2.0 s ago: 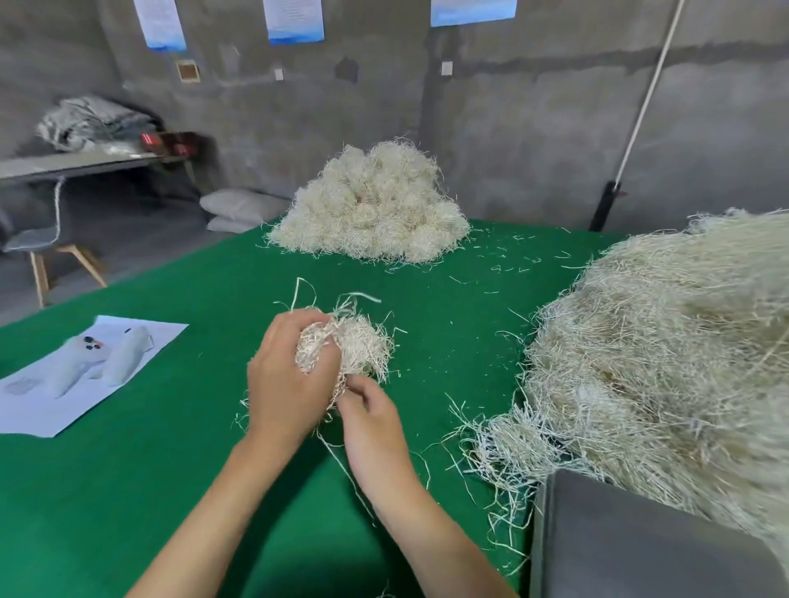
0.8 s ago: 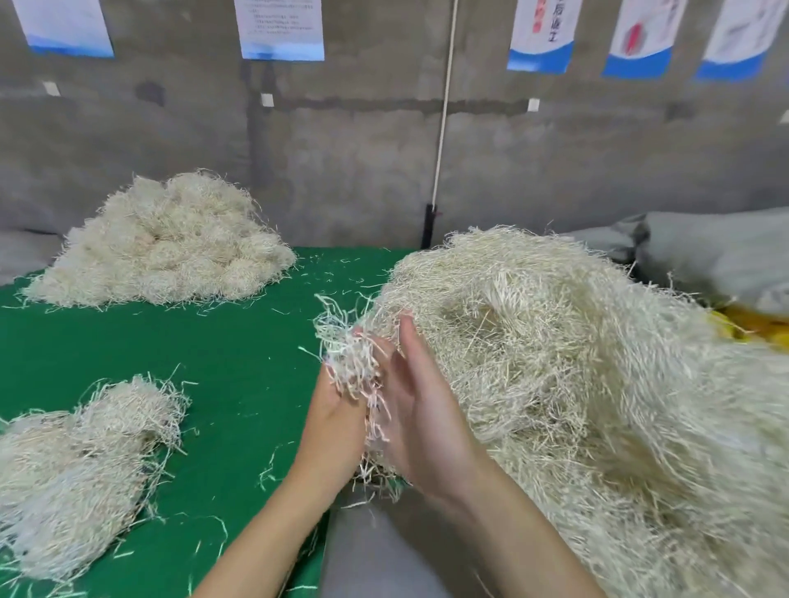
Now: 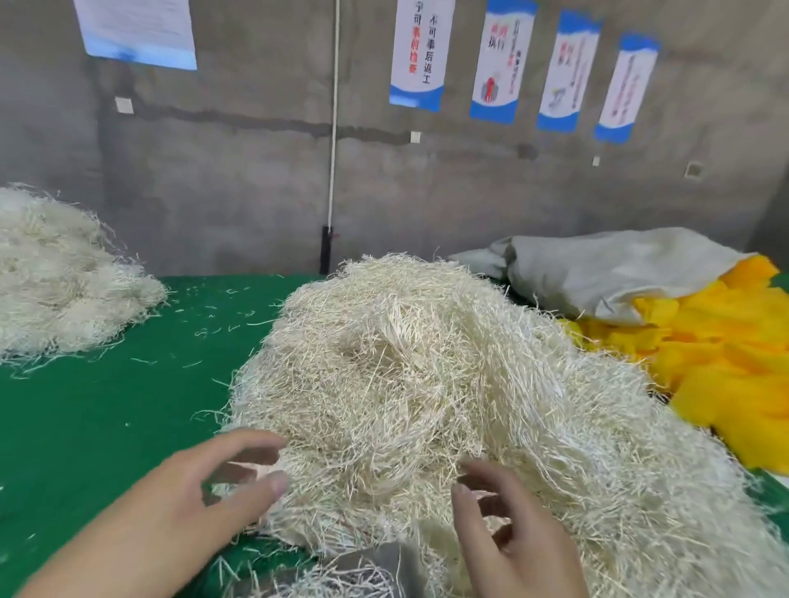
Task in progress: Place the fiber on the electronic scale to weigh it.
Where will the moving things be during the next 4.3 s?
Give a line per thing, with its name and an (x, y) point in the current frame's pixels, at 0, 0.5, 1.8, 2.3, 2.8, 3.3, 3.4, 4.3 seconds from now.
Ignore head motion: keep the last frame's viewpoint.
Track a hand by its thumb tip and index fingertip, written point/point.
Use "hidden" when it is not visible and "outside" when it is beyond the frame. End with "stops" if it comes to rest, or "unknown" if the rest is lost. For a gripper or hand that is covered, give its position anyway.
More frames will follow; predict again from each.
handful of long pale fiber strands: hidden hidden (302, 399) (284, 429) (268, 456) (307, 427) (237, 403) (284, 421)
left hand: (272, 493)/(285, 429) (333, 466)/(340, 439) (221, 406)/(228, 399) unknown
right hand: (443, 490)/(446, 469) (418, 444)/(391, 378) (484, 363)/(474, 367) (344, 378)/(352, 294) (428, 381)/(411, 359) (426, 381)/(416, 349) (452, 392)/(444, 356) (274, 410)/(274, 416)

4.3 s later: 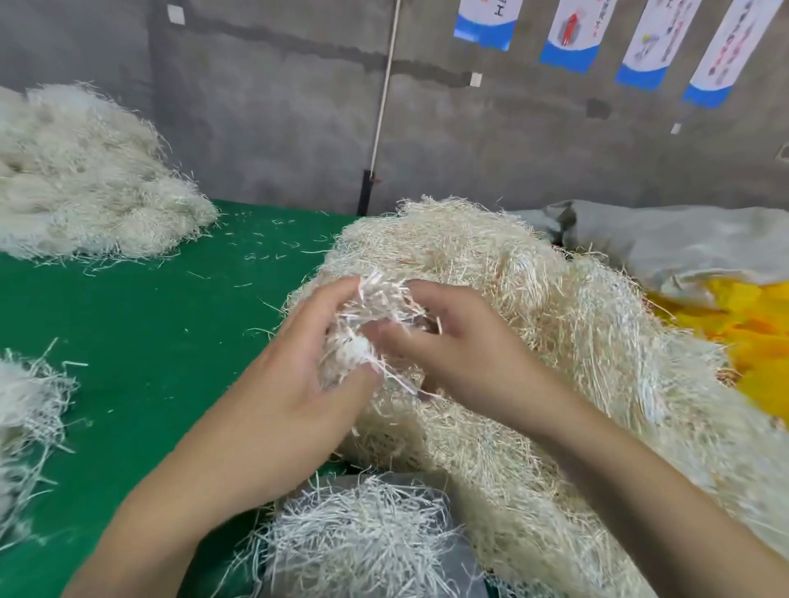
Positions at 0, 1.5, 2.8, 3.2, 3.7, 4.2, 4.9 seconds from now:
main bunch of pale fiber: (360, 536) (364, 572) (371, 584) (371, 584) (384, 582) (372, 545) (372, 545)
small clump of pale fiber: hidden hidden (373, 449) (384, 387) (397, 561) hidden hidden
left hand: (379, 354)/(373, 268) (350, 528)/(361, 496) (383, 471)/(366, 391) (369, 365)/(377, 332) outside/(408, 536) (371, 407)/(395, 408) (386, 420)/(388, 413)
right hand: (365, 321)/(364, 328) (389, 533)/(368, 499) (538, 433)/(516, 416) (558, 446)/(541, 434) (508, 480)/(508, 453) (578, 456)/(541, 416) (509, 433)/(489, 415)

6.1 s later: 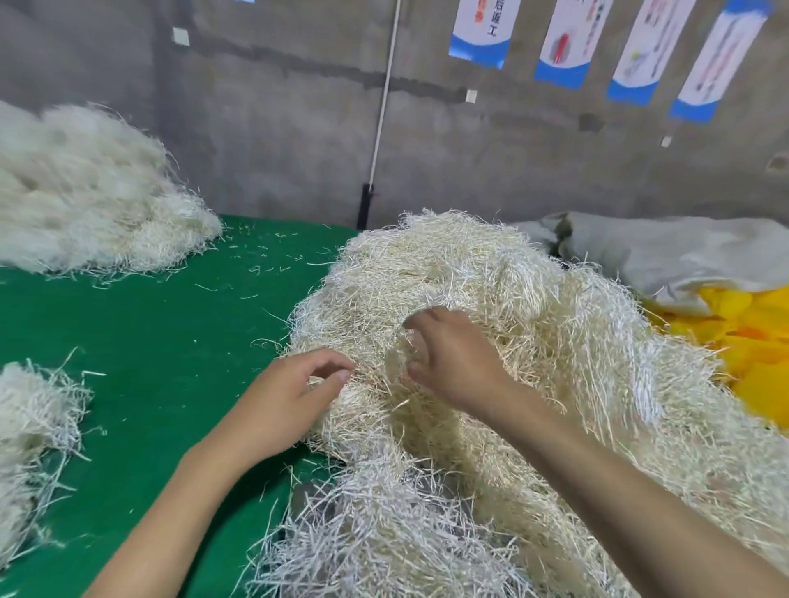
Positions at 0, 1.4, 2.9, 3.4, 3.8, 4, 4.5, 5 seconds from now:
loose tuft of pale fiber: hidden (508, 299) (486, 318) (428, 207) (446, 174) (459, 160) (376, 201) (379, 186)
left hand: (347, 374)/(360, 367) (508, 333)/(498, 265) (466, 330)/(468, 314) (409, 164)/(409, 178) (456, 137)/(444, 142) (474, 121)/(476, 119) (351, 118)/(358, 139) (359, 101)/(370, 121)
right hand: (408, 355)/(400, 320) (574, 332)/(574, 318) (507, 349)/(502, 331) (540, 319)/(545, 329) (528, 217)/(533, 165) (437, 220)/(463, 177) (568, 253)/(560, 245) (481, 204)/(498, 97)

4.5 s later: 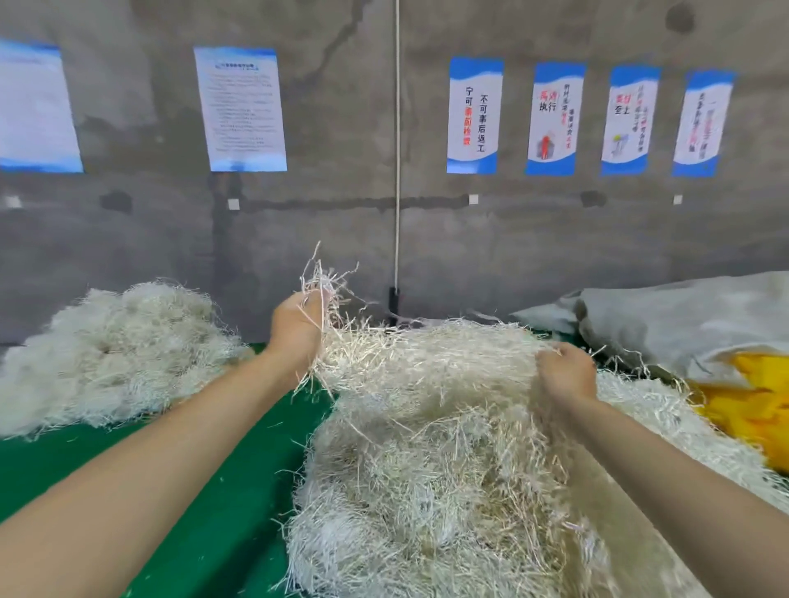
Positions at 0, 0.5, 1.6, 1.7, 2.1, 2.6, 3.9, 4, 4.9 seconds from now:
loose tuft of pale fiber: (351, 345) (351, 333) (430, 361) (420, 362) (385, 344) (355, 317) (305, 322) (330, 305) (384, 424)
left hand: (323, 285)/(329, 301) (327, 273)/(336, 287) (387, 392)/(355, 414) (390, 341)/(377, 375) (313, 298)/(332, 304) (303, 278)/(308, 287) (320, 254)/(317, 255) (308, 213)/(308, 220) (384, 456)/(390, 412)
right hand: (547, 357)/(539, 348) (416, 352)/(420, 264) (475, 329)/(479, 328) (453, 358)/(453, 319) (449, 355)/(440, 350) (387, 380)/(402, 319) (454, 398)/(418, 289) (371, 403)/(380, 284) (391, 560)/(454, 409)

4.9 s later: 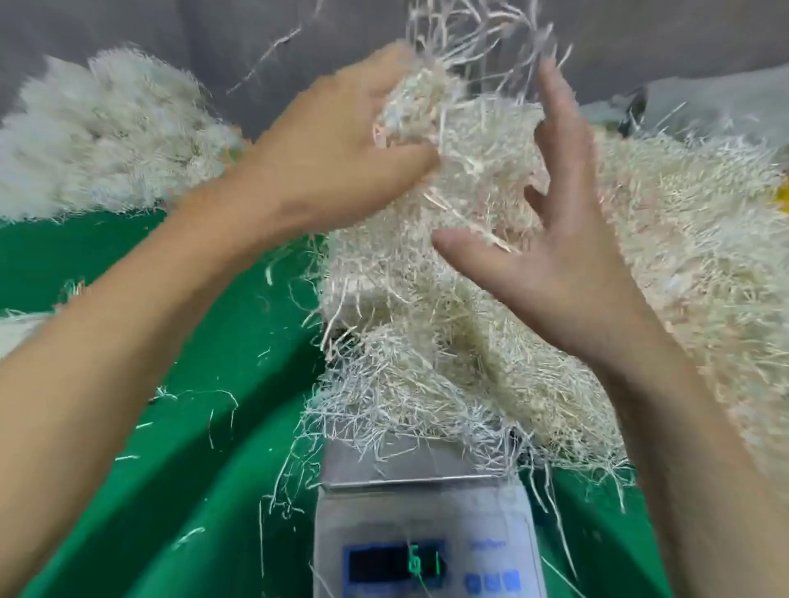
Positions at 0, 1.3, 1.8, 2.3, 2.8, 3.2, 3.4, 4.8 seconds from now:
main bunch of pale fiber: (401, 401) (414, 406) (415, 338) (486, 270) (393, 281) (444, 383) (435, 398) (412, 404)
left hand: (431, 139)/(437, 96) (416, 454)/(432, 331) (410, 321)/(443, 283) (401, 276)/(397, 249) (403, 259)/(419, 264) (411, 394)/(474, 328) (417, 452)/(452, 315) (405, 283)/(420, 274)
right hand: (439, 228)/(527, 69) (412, 381)/(450, 388) (385, 407)/(416, 242) (490, 261)/(560, 204) (394, 366)/(409, 274) (434, 385)/(453, 281) (444, 390)/(439, 344) (542, 330)/(523, 303)

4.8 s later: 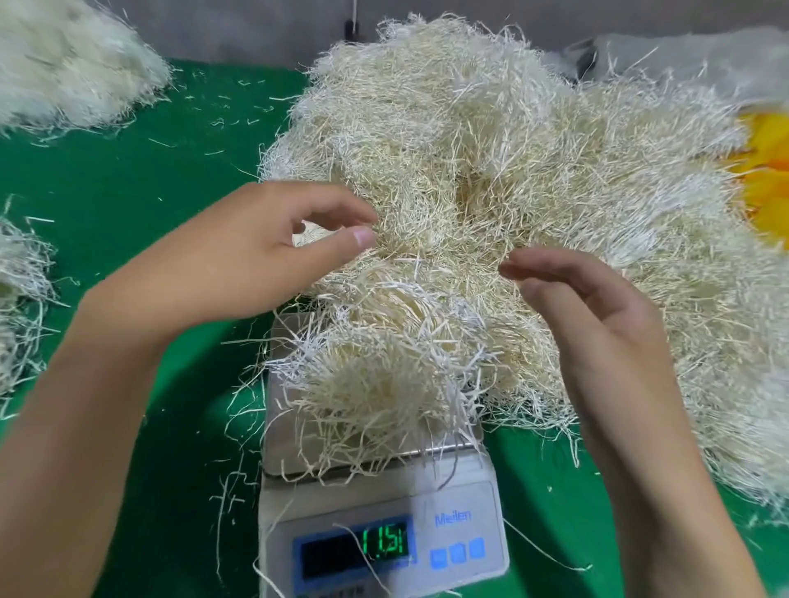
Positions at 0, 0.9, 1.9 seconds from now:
main bunch of pale fiber: (376, 376) (387, 344) (400, 322)
left hand: (370, 229)/(385, 220) (422, 286)/(400, 198) (367, 239)/(381, 190)
right hand: (526, 288)/(508, 257) (446, 283)/(436, 314) (486, 252)/(472, 265)

